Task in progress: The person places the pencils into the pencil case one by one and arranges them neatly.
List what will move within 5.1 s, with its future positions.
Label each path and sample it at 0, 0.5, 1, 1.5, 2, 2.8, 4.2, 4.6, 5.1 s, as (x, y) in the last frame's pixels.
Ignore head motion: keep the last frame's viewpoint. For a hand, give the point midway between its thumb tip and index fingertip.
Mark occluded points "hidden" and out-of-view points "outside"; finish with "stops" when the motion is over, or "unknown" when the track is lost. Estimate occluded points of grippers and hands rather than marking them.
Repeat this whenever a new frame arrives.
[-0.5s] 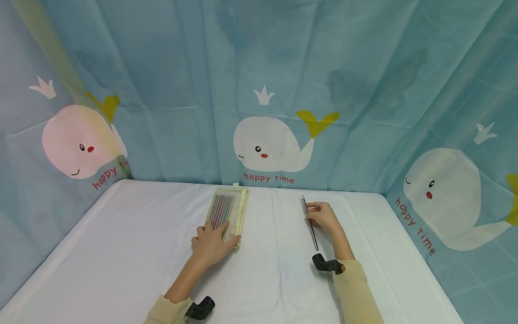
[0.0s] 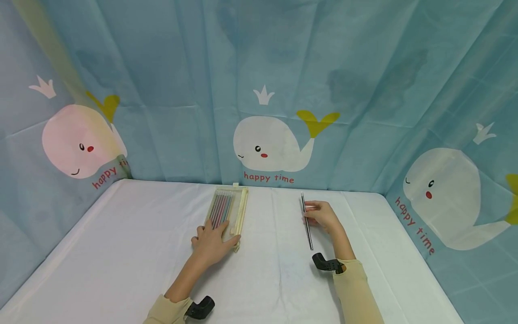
black pencil: (307, 222) (304, 221) (299, 221) (292, 220) (285, 222) (277, 222) (263, 224) (261, 223) (257, 222)
right hand: (300, 210) (298, 209) (292, 207) (285, 207) (278, 207) (269, 209) (256, 211) (253, 211) (249, 210)

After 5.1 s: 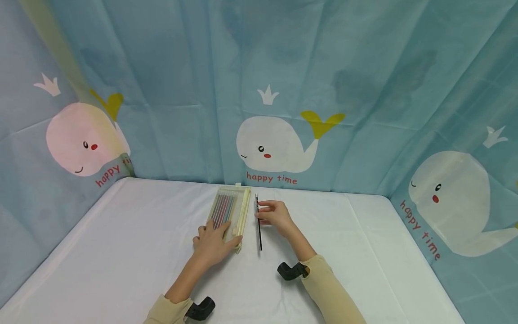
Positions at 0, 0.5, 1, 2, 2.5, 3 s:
black pencil: (259, 223) (254, 222) (248, 221) (243, 221) hidden hidden
right hand: (251, 211) (246, 210) (241, 209) stops

